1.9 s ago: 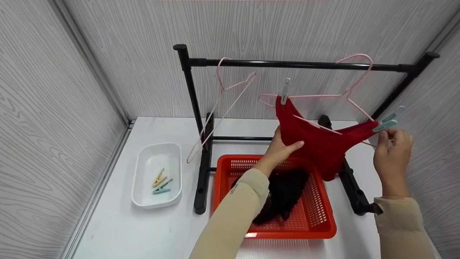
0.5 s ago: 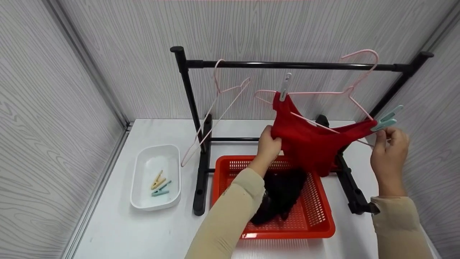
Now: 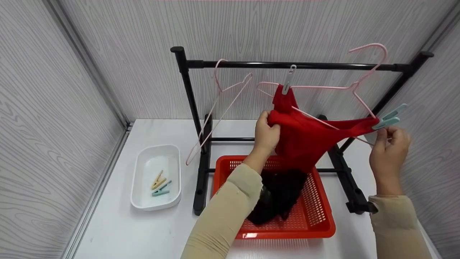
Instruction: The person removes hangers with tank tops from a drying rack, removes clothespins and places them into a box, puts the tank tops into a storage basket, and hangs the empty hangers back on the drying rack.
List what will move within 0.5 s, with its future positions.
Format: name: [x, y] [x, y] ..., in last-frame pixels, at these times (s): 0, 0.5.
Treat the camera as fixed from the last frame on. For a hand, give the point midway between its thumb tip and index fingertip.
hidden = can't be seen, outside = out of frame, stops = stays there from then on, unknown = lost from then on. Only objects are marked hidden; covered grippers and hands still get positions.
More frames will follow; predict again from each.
left hand: [275, 116] [282, 123]

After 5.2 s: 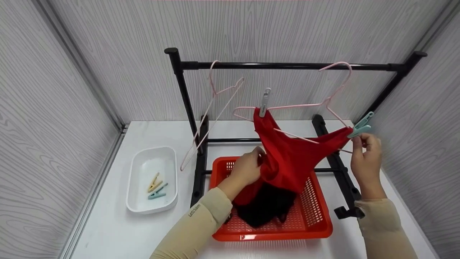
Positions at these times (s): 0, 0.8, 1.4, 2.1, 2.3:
pink wire hanger: [323, 111] [320, 114] [315, 117] stops
red tank top: [288, 160] [283, 165] [280, 167] stops
gray clothespin: [264, 103] [261, 107] [257, 111] stops
left hand: [265, 155] [253, 173] [249, 170] [253, 140] [253, 131]

